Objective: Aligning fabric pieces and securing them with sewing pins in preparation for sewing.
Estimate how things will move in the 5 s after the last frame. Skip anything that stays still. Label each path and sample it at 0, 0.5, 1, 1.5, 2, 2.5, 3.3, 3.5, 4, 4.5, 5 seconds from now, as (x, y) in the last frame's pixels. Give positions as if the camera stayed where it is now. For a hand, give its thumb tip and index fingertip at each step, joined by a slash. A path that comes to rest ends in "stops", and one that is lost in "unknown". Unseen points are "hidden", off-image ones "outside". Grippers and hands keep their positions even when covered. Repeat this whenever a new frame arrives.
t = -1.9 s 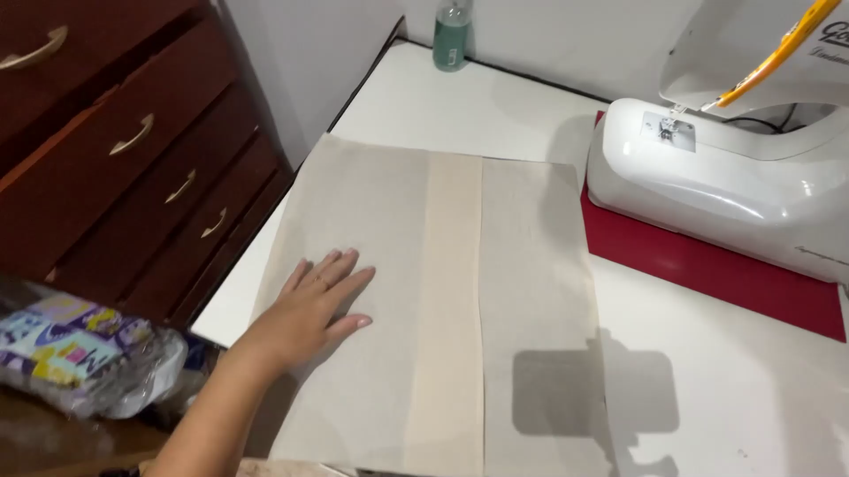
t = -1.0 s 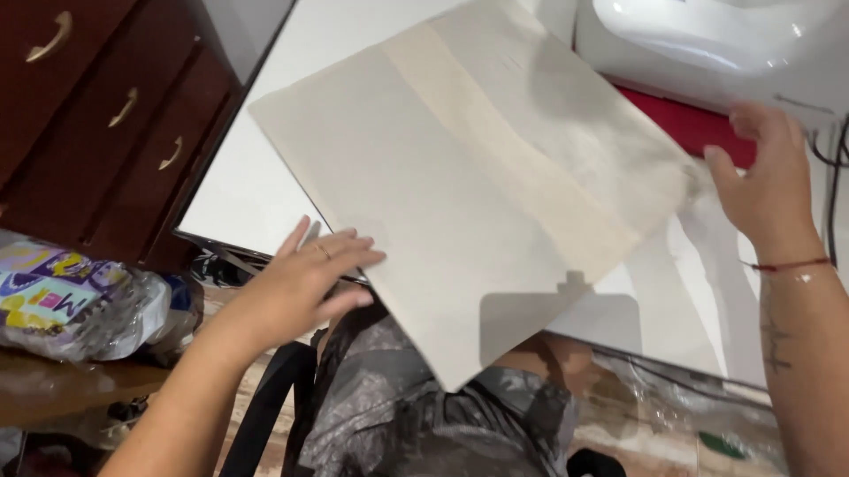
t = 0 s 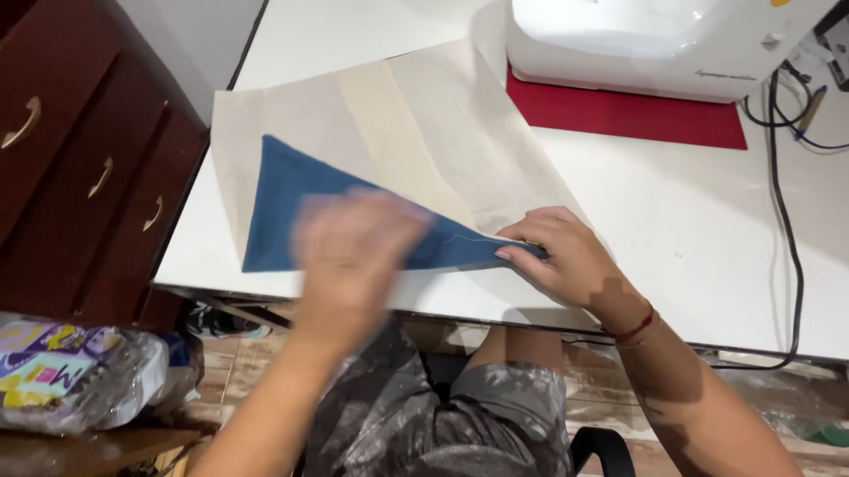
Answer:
beige fabric cover with blue underside: (391, 166) (381, 154) (395, 177) (473, 187) (482, 206) (491, 216) (508, 233) (515, 231) (539, 221) (537, 220) (509, 221)
loose white thread: (471, 240) (483, 229) (295, 248) outside outside hidden hidden hidden hidden hidden hidden
left hand: (393, 238)/(404, 206) (471, 228)/(470, 224) (77, 223)/(57, 207) (96, 286)/(84, 252) (267, 232)/(275, 233) (303, 351)/(304, 343) (360, 344)/(363, 340) (316, 361)/(318, 357) (233, 355)/(219, 392) (479, 222)/(475, 178) (436, 150)/(421, 115)
right hand: (503, 250)/(496, 238) (525, 211)/(520, 211) (536, 280)/(526, 278) (625, 247)/(604, 220) (637, 290)/(621, 274) unknown

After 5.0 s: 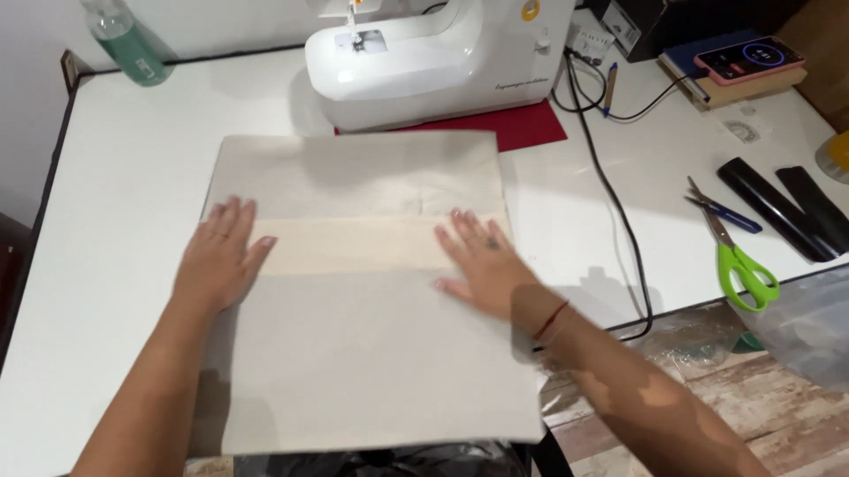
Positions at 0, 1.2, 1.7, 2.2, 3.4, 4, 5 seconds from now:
beige fabric cover with blue underside: (371, 278) (341, 288) (332, 279) (320, 281) stops
sewing pin with dark red head: hidden hidden hidden hidden hidden (341, 202) (355, 226)
sewing pin with white head: hidden hidden hidden hidden hidden (347, 201) (358, 222)
left hand: (270, 238)/(250, 205) (371, 294)/(371, 249) (317, 298)/(332, 252) (394, 308)/(412, 254) (401, 312)/(420, 281) (332, 312)/(342, 272) (238, 295)/(246, 255)
right hand: (436, 286)/(435, 231) (423, 286)/(410, 242) (437, 248)/(421, 203) outside outside (339, 198)/(333, 186) (403, 276)/(420, 214)

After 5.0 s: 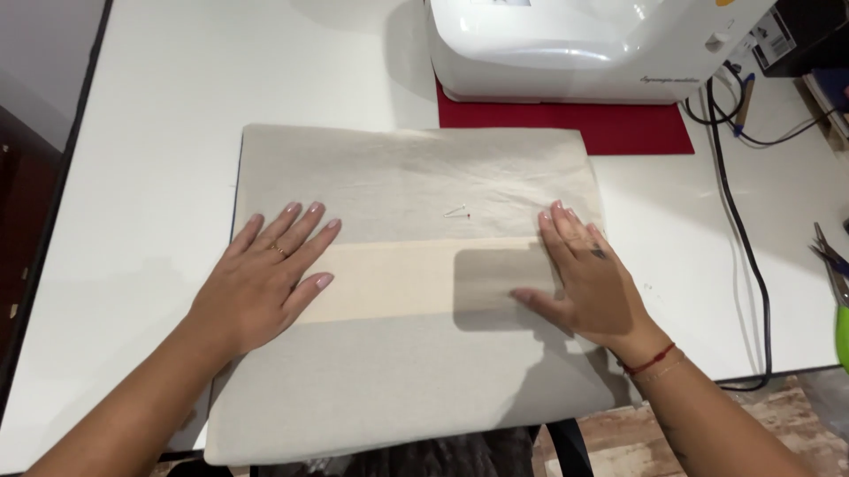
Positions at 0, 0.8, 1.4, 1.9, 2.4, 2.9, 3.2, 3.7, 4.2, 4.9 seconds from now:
sewing pin with dark red head: (460, 216) (460, 216) (460, 216) (460, 216) (460, 216) (460, 216) (461, 217) (464, 242) (454, 249) (454, 249)
left hand: (329, 278)/(337, 227) (564, 331)/(570, 266) (505, 332)/(523, 283) (528, 349)/(538, 291) (513, 357)/(529, 294) (516, 357)/(523, 302) (517, 343)/(516, 306) (449, 292)/(467, 263) (425, 298)/(434, 258) (430, 299)/(435, 258)
right hand: (515, 287)/(538, 216) (563, 260)/(571, 212) (519, 324)/(509, 273) (566, 326)/(575, 262) (568, 330)/(578, 262) (488, 233)/(488, 218) (474, 221)/(474, 215) (477, 242)/(472, 236) (470, 253)/(470, 249) (464, 250)/(465, 252)

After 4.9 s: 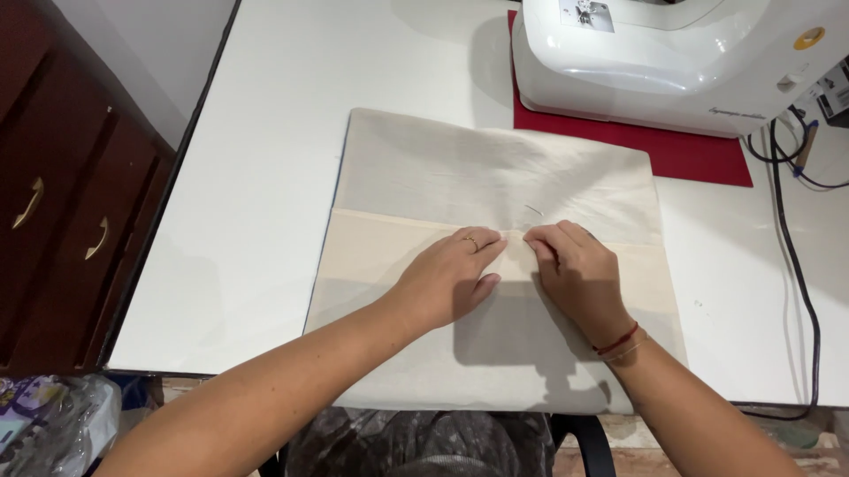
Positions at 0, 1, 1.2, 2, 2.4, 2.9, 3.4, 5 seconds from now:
sewing pin with white head: (535, 209) (535, 209) (549, 235) (525, 295) (520, 295) (520, 291) (516, 291) (508, 289)
left hand: (494, 279)/(500, 245) (407, 256)/(387, 206) (488, 328)/(486, 269) (520, 346)/(512, 300) (519, 349)/(510, 300) (515, 340)/(502, 294) (510, 336)/(503, 296) (341, 217)/(312, 193)
right hand: (530, 240)/(530, 242) (571, 228)/(571, 215) (554, 237)/(553, 228) (543, 296)/(536, 293) (536, 297)/(535, 294) (532, 294)/(540, 294) (529, 296)/(529, 292) unknown

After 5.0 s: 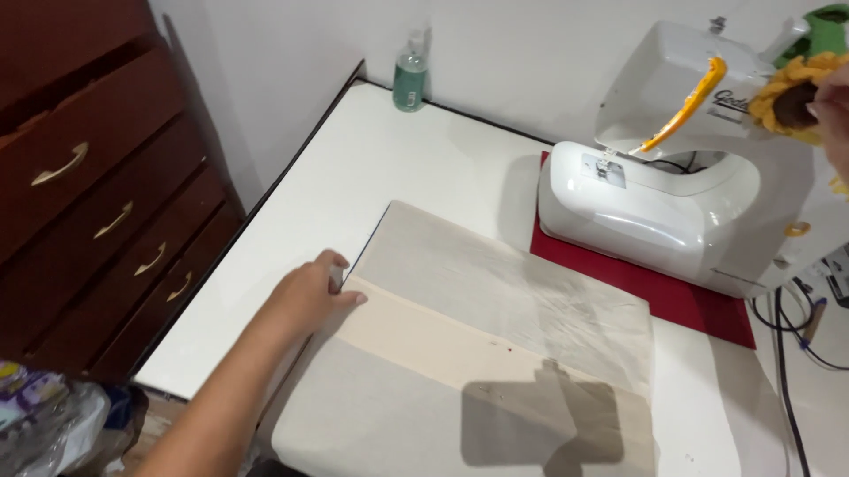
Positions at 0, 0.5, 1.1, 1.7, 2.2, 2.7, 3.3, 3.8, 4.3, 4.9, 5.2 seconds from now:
beige fabric cover with blue underside: (484, 364) (465, 371) (469, 372) (456, 359) (455, 348) (455, 350) (456, 351) (454, 346) (456, 346) (461, 350) (472, 357)
sewing pin with blue head: hidden hidden hidden (373, 305) (373, 309) (370, 309) (376, 307) (373, 308) (372, 313) (360, 314) (366, 323)
left hand: (362, 298)/(343, 272) (331, 316)/(339, 277) (343, 333)/(368, 310) (345, 332)/(359, 299) (345, 327)/(360, 297) (348, 327)/(363, 296) (348, 334)/(354, 273) (351, 340)/(360, 277) (349, 333)/(361, 272) (342, 329)/(352, 276) (339, 313)/(356, 278)

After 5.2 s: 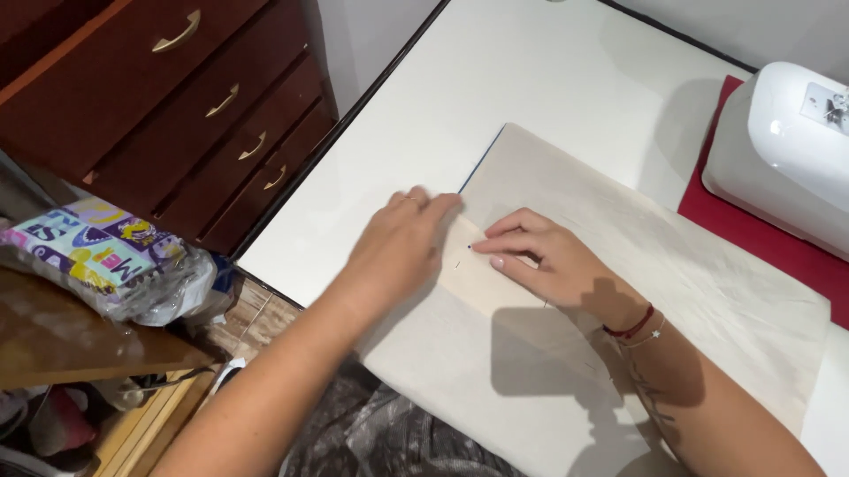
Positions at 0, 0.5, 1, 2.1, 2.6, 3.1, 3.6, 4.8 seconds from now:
beige fabric cover with blue underside: (590, 325) (593, 336) (593, 336) (585, 328) (619, 328) (625, 320) (629, 321) (635, 316)
sewing pin with black head: hidden (555, 290) (546, 293) outside outside (778, 474) (781, 467) (788, 466)
left hand: (438, 239)/(461, 203) (499, 293)/(507, 238) (489, 295)/(495, 239) (794, 458)/(790, 452) (775, 435)/(802, 433) (771, 448)/(776, 443) (815, 464)/(791, 439) (781, 440)/(795, 448)
right hand: (494, 251)/(479, 242) (583, 175)/(562, 176) (552, 290)/(552, 280) outside outside outside outside outside

